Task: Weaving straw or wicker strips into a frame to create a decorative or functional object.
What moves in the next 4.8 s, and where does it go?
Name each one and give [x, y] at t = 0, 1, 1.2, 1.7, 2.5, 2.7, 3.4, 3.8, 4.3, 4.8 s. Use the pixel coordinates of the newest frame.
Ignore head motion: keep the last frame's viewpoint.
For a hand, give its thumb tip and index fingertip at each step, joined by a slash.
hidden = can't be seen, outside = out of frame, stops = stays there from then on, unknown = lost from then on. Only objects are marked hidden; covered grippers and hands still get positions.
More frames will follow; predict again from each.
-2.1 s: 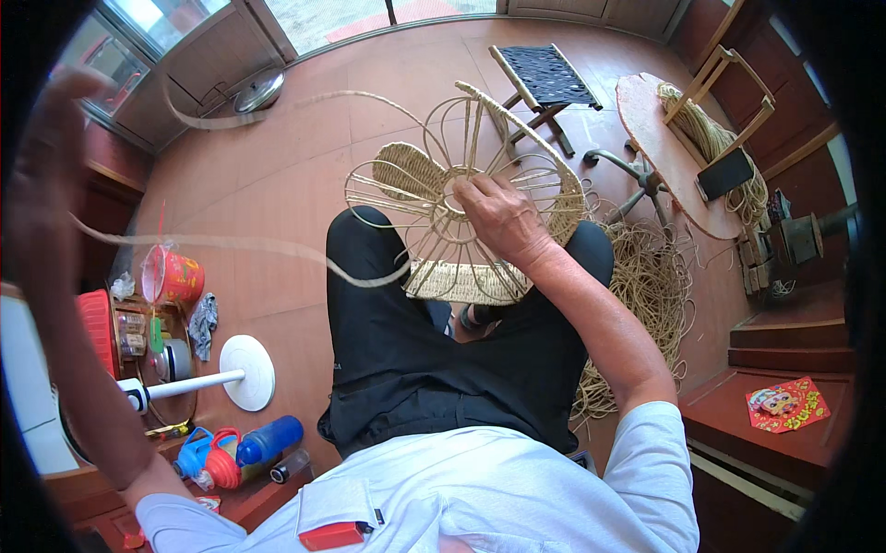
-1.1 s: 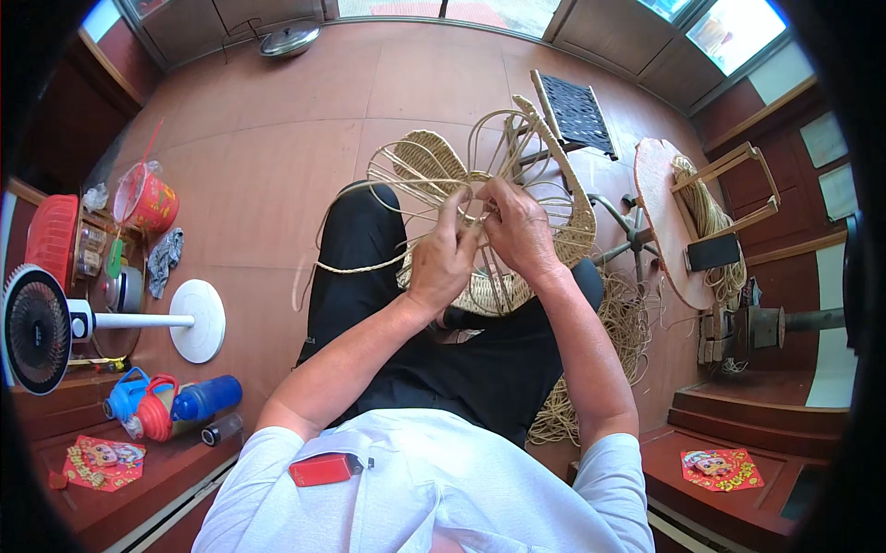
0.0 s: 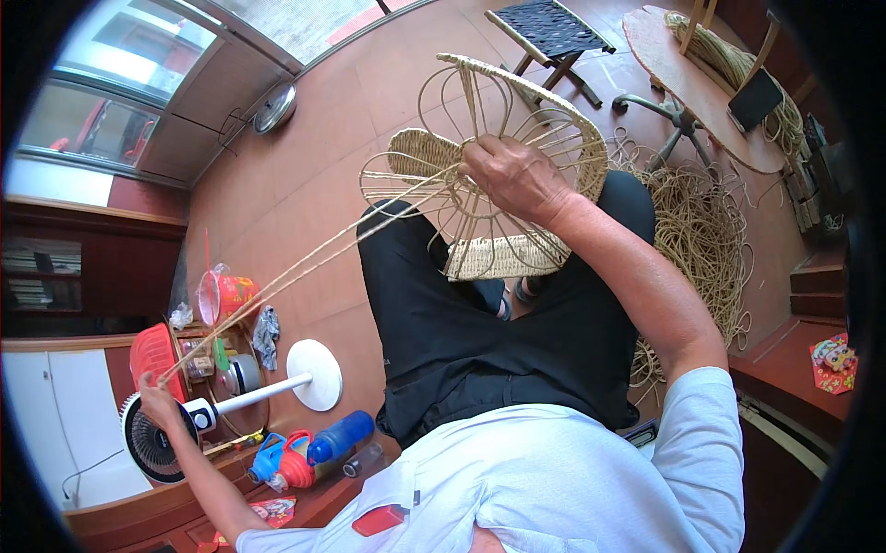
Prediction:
long straw weaving strand: [288, 279] [411, 304] [374, 297] [393, 270] [353, 306] [344, 305] [342, 308] [401, 219] [363, 269] [348, 336]
left hand: [157, 377]/[145, 373] [330, 257]/[321, 233] [449, 206]/[434, 187] [507, 247]/[499, 250] [431, 246]/[427, 229] [468, 233]/[465, 215] [503, 215]/[459, 161] [478, 216]/[472, 195] [266, 342]/[262, 324] [124, 393]/[130, 397]
right hand: [467, 169]/[476, 157] [468, 164]/[475, 157] [468, 165]/[475, 158] [468, 165]/[477, 157] [474, 166]/[477, 161] [476, 170]/[480, 160] [495, 171]/[474, 146] [491, 178]/[482, 158] [477, 170]/[485, 155] [461, 172]/[473, 161]

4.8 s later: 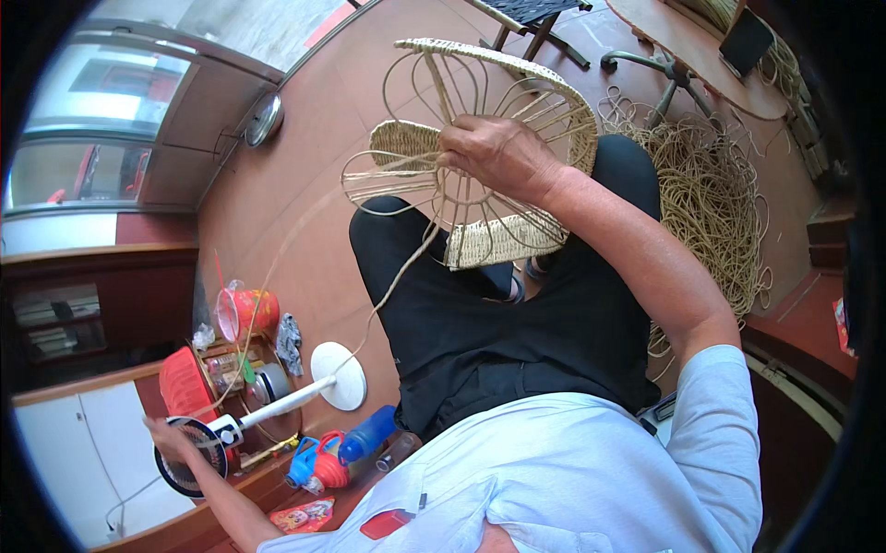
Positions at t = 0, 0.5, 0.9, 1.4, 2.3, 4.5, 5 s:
flower-shaped wicker basket frame: [468, 169] [489, 161] [482, 159] [485, 157] [478, 162] stops
long straw weaving strand: [363, 332] [298, 313] [438, 314] [389, 171] [402, 189] [388, 265] [423, 296]
left hand: [148, 416]/[155, 419] [136, 361]/[146, 361] [397, 300]/[381, 288] [339, 330]/[334, 317] [507, 200]/[451, 149] [137, 272]/[134, 261] [437, 162]/[433, 148]
right hand: [448, 158]/[459, 145] [469, 135]/[475, 125] [475, 133]/[477, 125] [485, 137]/[482, 132] [489, 151]/[466, 129] [462, 154]/[470, 147] [464, 155]/[474, 149]

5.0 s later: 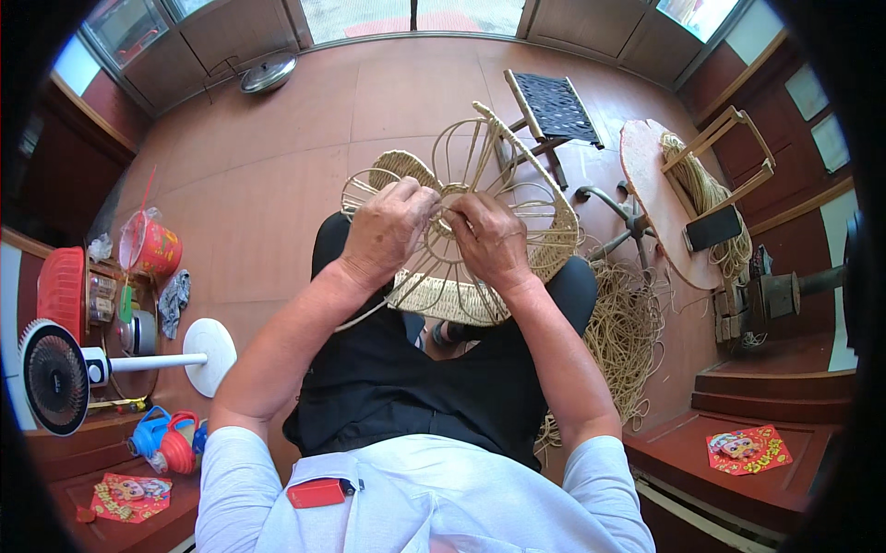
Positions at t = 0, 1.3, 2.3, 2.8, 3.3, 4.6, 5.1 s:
long straw weaving strand: [360, 318] [364, 241] [360, 246] [356, 243] [361, 246] [209, 90] [243, 108]
left hand: [426, 209]/[430, 196] [473, 114]/[460, 111] [462, 113]/[456, 119] [465, 123]/[459, 132] [441, 148]/[436, 155] unknown
right hand: [449, 214]/[459, 213] [513, 165]/[518, 154] [498, 122]/[491, 109] [494, 132]/[469, 119] [488, 127]/[474, 120] [463, 127]/[475, 114] [451, 108]/[466, 102]

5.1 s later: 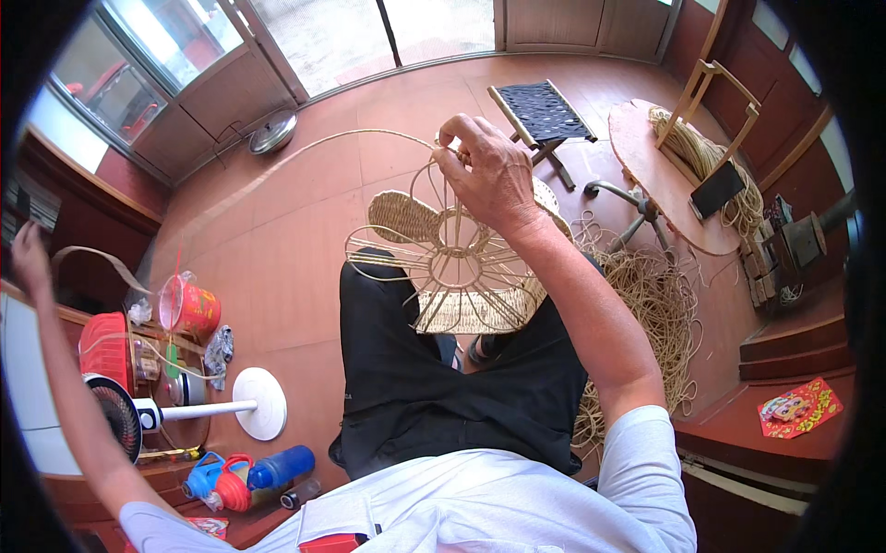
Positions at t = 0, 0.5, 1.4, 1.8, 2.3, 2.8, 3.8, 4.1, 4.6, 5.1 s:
long straw weaving strand: [270, 171] [300, 311] [301, 312] [303, 307] [457, 199] [426, 132] [313, 223] [372, 313] [388, 274] [334, 374]
left hand: [30, 221]/[30, 224] [470, 174]/[460, 150] [481, 192]/[468, 185] [467, 187]/[448, 180] [452, 153]/[457, 165] [391, 113]/[408, 131] [93, 181]/[99, 171] [433, 161]/[437, 155] [458, 140]/[446, 140] [467, 182]/[457, 200]
right hand: [439, 147]/[451, 138] [462, 154]/[468, 145] [461, 157]/[469, 143] [463, 154]/[472, 142] [462, 156]/[468, 144] [462, 161]/[475, 149] [462, 150]/[474, 146] [464, 155]/[475, 145] [468, 156]/[480, 146] [479, 163]/[485, 148]

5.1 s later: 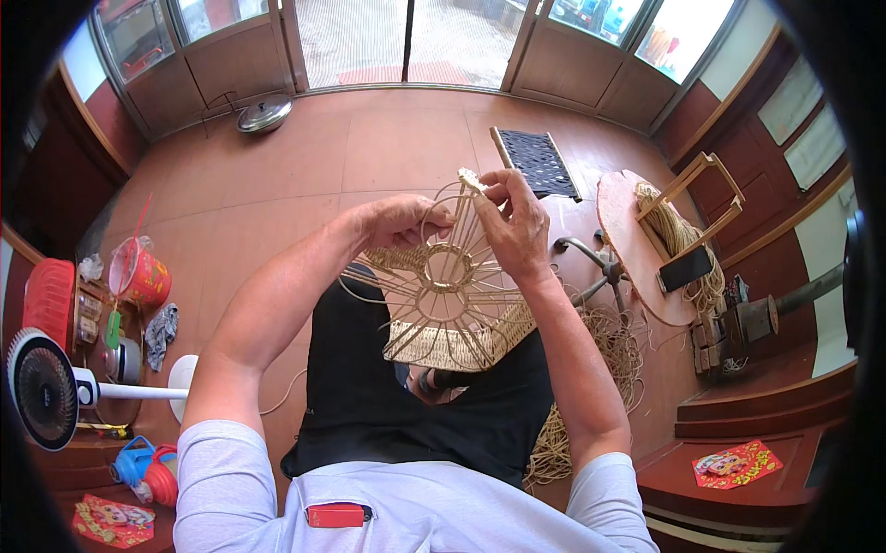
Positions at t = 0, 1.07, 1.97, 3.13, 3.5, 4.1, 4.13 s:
flower-shaped wicker basket frame: [446, 282] [447, 275] [448, 280] [448, 280] [455, 280] [498, 291] [474, 283]
long straw weaving strand: [288, 390] [280, 402] [422, 275] [430, 186] [298, 181] [200, 188] [640, 178]
left hand: [456, 216]/[441, 231] [426, 277]/[422, 281] [417, 268]/[403, 269] [370, 117]/[401, 141] unknown
right hand: [478, 201]/[487, 188] [435, 293]/[439, 274] [438, 314]/[437, 320] [448, 265]/[458, 263] [456, 262]/[458, 260] [439, 269]/[429, 261] [457, 272]/[447, 263]

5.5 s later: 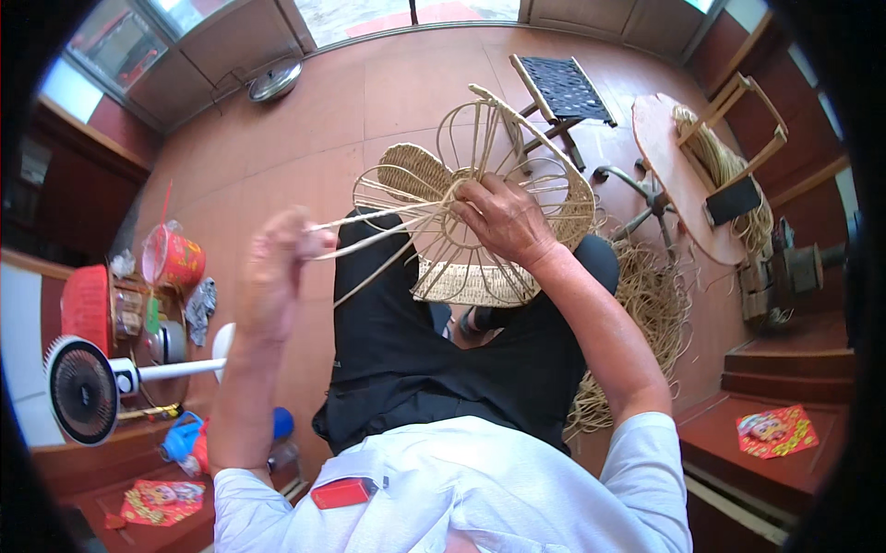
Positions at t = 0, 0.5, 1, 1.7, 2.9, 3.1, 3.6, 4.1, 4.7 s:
flower-shaped wicker basket frame: [471, 207] [449, 204] [488, 213] [476, 208] [473, 211] [472, 211] [484, 213] [462, 207] [473, 207]
long straw weaving strand: [371, 238] [160, 170] [286, 198] [368, 258] [386, 234] [273, 201] [215, 167] [234, 204] [288, 292]
right hand: [457, 205]/[464, 194] [434, 189]/[438, 177] [480, 202]/[482, 195] [485, 208]/[471, 192] [462, 210]/[470, 194] [459, 207]/[467, 194] [472, 202]/[481, 199] [456, 197]/[465, 195] [461, 199]/[470, 198]

